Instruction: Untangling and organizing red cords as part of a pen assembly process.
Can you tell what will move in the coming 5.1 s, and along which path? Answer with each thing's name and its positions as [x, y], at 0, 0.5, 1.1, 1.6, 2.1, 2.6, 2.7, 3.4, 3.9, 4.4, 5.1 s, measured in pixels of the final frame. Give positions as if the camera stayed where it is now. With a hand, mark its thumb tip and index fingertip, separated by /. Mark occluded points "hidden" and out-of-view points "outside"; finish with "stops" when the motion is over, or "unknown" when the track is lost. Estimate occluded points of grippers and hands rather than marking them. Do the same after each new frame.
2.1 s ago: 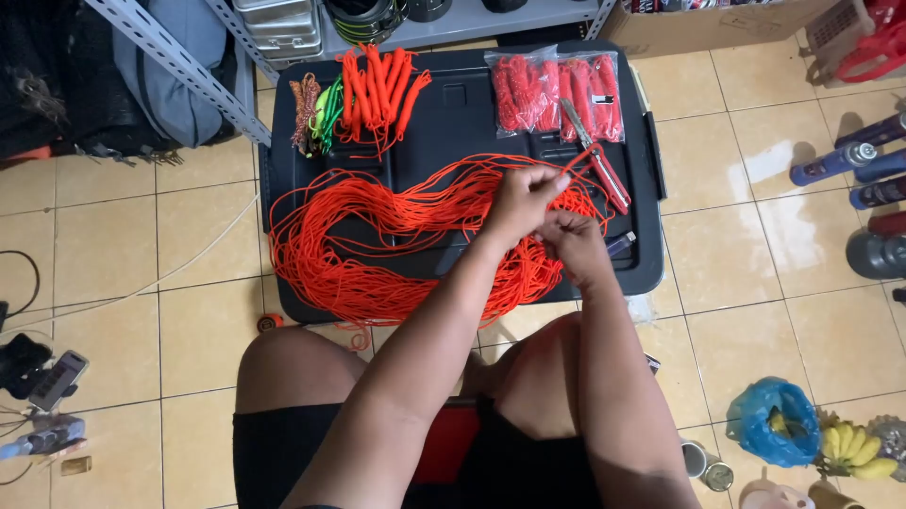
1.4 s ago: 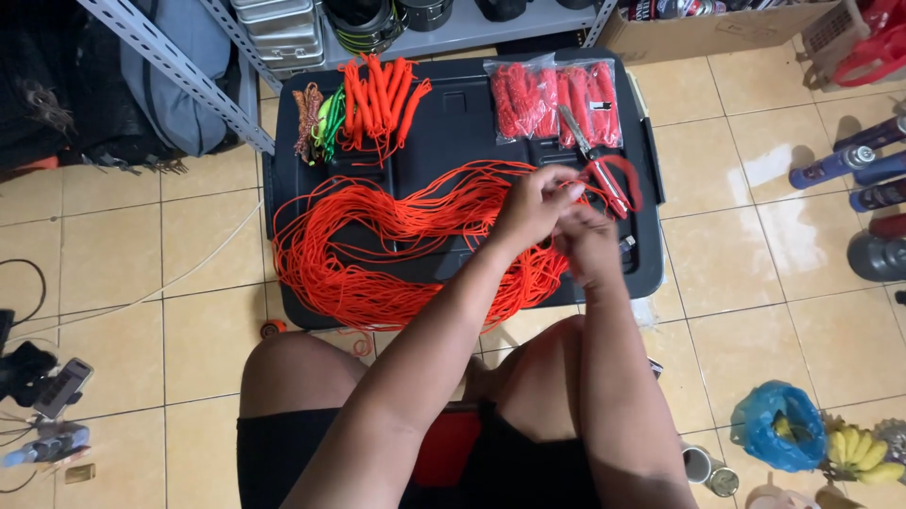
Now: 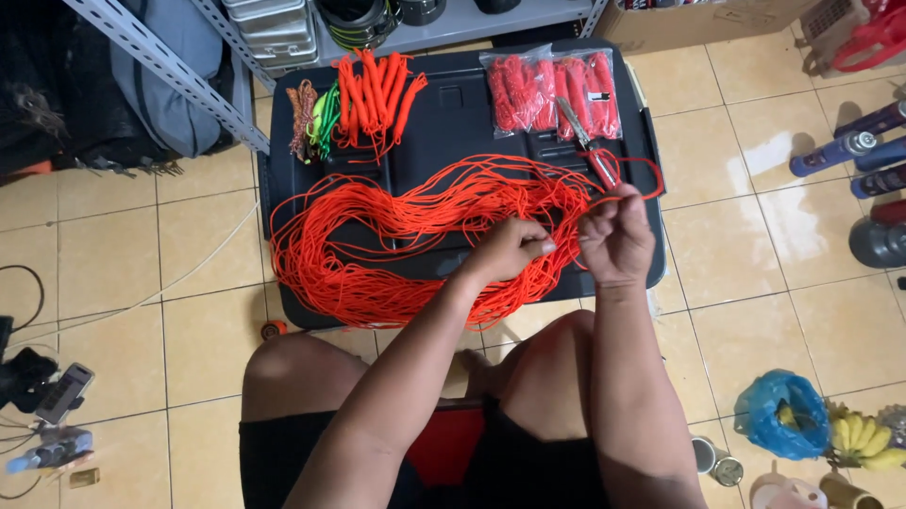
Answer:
left hand: [552, 247]/[551, 245] [564, 220]/[563, 224] [550, 212]/[552, 197] [583, 175]/[584, 162] [542, 234]/[540, 236] [553, 182]/[555, 169] [548, 203]/[551, 189] [459, 276]/[457, 254] [416, 328]/[412, 278] [413, 322]/[413, 272] [402, 276]/[388, 263]
right hand: [631, 203]/[624, 186] [598, 201]/[588, 189] [590, 199]/[578, 190] [532, 222]/[529, 223] [581, 205]/[581, 196] [532, 224]/[533, 228] [556, 209]/[556, 214] [839, 173]/[824, 189] [570, 236]/[578, 231] [868, 204]/[867, 207] [629, 213]/[635, 200]

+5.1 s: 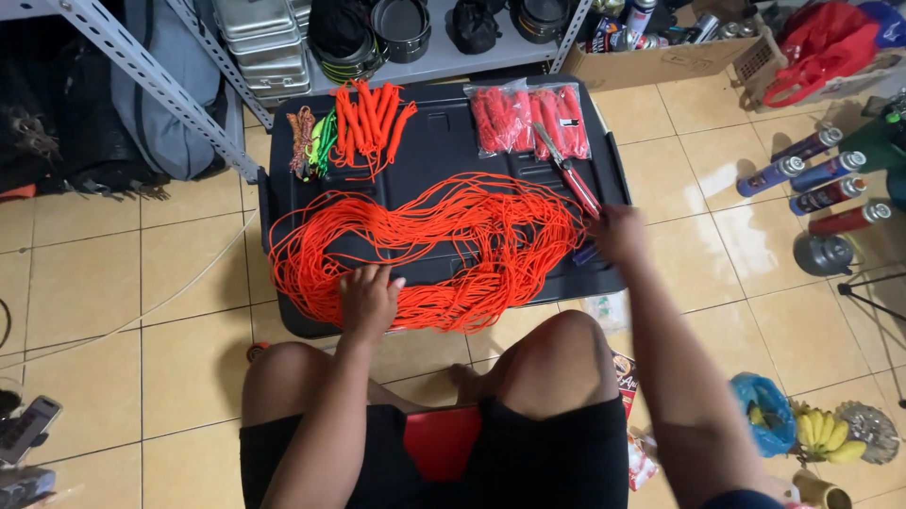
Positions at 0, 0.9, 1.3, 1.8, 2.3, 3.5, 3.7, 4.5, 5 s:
left hand: [401, 282]/[387, 270] [386, 284]/[349, 257] [384, 284]/[349, 258] [383, 283]/[350, 259] [383, 284]/[350, 259] [353, 258]/[343, 246] [350, 260]/[331, 241] [352, 259]/[323, 240] [350, 259]/[330, 240]
right hand: [604, 224]/[608, 213] [563, 224]/[571, 227] [576, 226]/[582, 230] [586, 226]/[591, 232] [598, 226]/[603, 232] [574, 221]/[577, 233] [585, 224]/[589, 230] [598, 219]/[602, 228] [600, 220]/[603, 229]

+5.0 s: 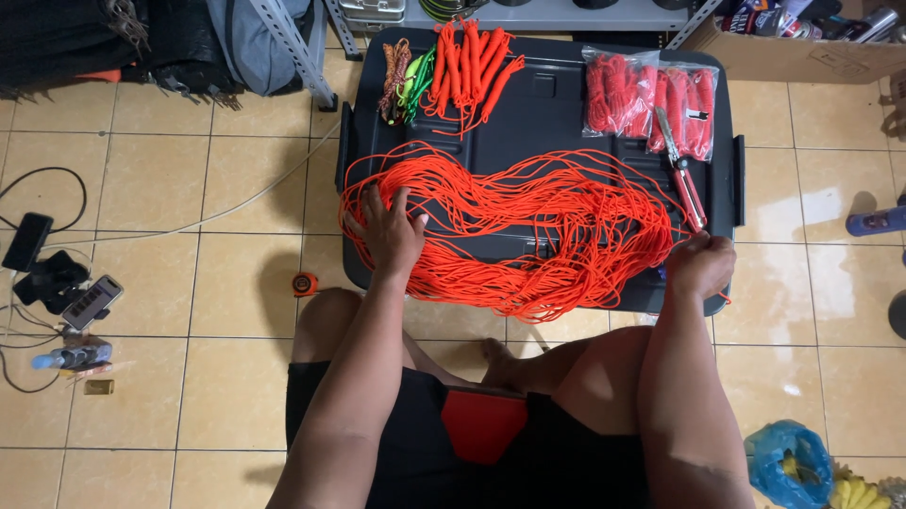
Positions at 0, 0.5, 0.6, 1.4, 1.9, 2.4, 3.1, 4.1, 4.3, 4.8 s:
large coil of red-orange cord: [507, 230] [507, 232] [506, 231] [502, 232] [502, 231] [498, 230] [492, 229] stops
left hand: [424, 219]/[408, 194] [427, 211]/[416, 216] [427, 212]/[415, 215] [395, 205]/[393, 202] [401, 222]/[399, 222] [402, 219]/[406, 218] [388, 212]/[391, 230] [375, 232]/[372, 246] [327, 230]/[333, 233] [384, 220]/[387, 227]
right hand: [703, 233]/[702, 243] [680, 224]/[684, 232] [670, 219]/[674, 227] [602, 222]/[609, 207] [411, 206]/[411, 208] [399, 261]/[394, 269] [374, 260]/[364, 268] [387, 230]/[383, 214] [423, 200]/[417, 197] [369, 264]/[354, 256]

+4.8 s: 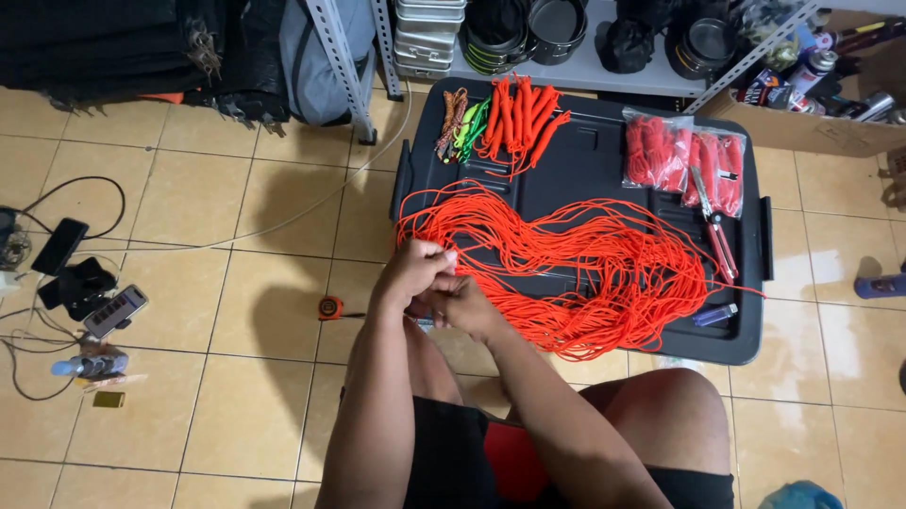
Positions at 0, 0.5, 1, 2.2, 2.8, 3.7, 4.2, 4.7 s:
left hand: [453, 254]/[452, 261] [370, 239]/[365, 239] [446, 262]/[446, 267] [402, 245]/[403, 257] [407, 301]/[409, 304] [392, 262]/[393, 270] [452, 295]/[449, 301] [471, 266]/[474, 280]
right hand: [432, 295]/[419, 287] [472, 255]/[469, 251] [450, 269]/[446, 262] [463, 276]/[463, 268] [496, 254]/[490, 250] [487, 264]/[482, 262] [479, 282]/[473, 272] [434, 320]/[423, 325]

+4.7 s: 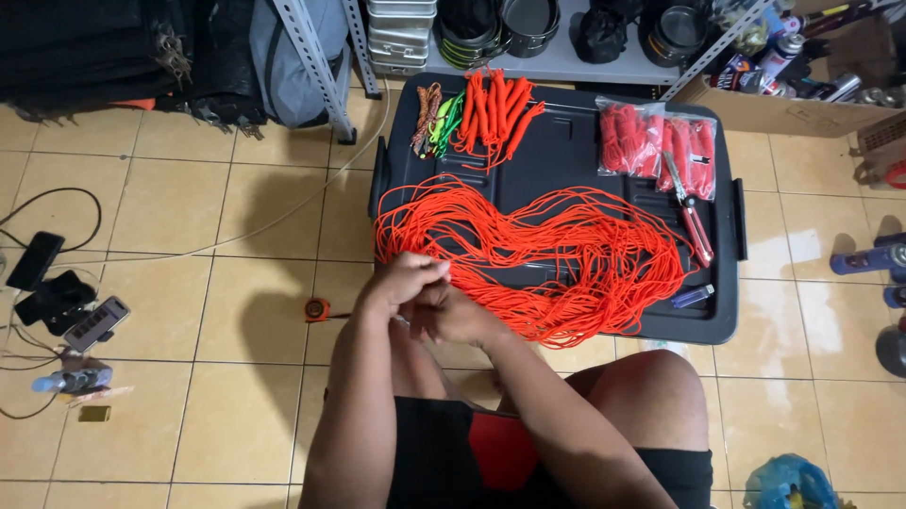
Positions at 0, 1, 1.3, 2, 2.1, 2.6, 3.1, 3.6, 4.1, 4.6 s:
large coil of red-orange cord: [531, 262] [525, 247] [523, 245] [531, 246] [529, 250] [532, 252] [529, 249] stops
left hand: [448, 261]/[452, 275] [316, 209]/[322, 201] [343, 208]/[351, 200] [424, 236]/[427, 226] [458, 277]/[457, 238] [470, 328]/[484, 288] [473, 278]/[467, 269] [476, 301]/[470, 264] [465, 302]/[463, 281] [467, 287]/[464, 271]
right hand: [414, 316]/[403, 322] [494, 223]/[481, 218] [475, 225]/[476, 201] [491, 336]/[495, 289] [487, 317]/[501, 294] [530, 336]/[521, 287] [499, 346]/[511, 270] [504, 360]/[509, 277] [480, 328]/[487, 284] [499, 300]/[500, 283]

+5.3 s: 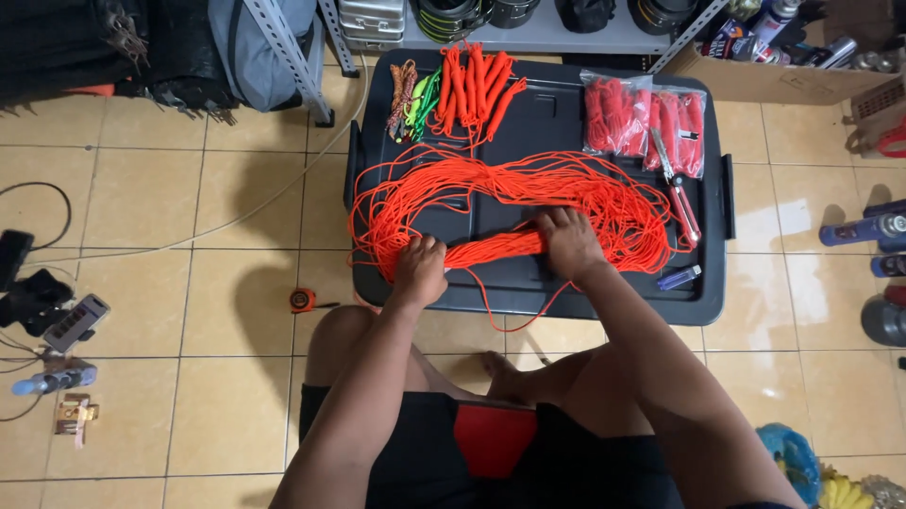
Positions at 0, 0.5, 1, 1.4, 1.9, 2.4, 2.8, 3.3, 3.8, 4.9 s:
large coil of red-orange cord: [510, 213] [511, 218] [515, 220] [525, 238] [532, 255] [523, 234] [523, 230] [509, 224] [504, 223] [524, 238]
left hand: [438, 274]/[439, 260] [433, 263]/[437, 251] [439, 263]/[441, 219] [459, 267]/[466, 255] [528, 316]/[535, 310] [442, 294]/[443, 288] [375, 287]/[373, 288] [356, 286]/[355, 285] [341, 282]/[341, 280] [489, 302]/[491, 300]
right hand: [549, 246]/[539, 221] [489, 306]/[489, 293] [549, 280]/[545, 276] [513, 308]/[516, 270] [512, 348]/[512, 317] [596, 310]/[597, 306] [646, 307]/[655, 315] [705, 310]/[711, 314] [718, 305]/[721, 307] [555, 312]/[550, 292]

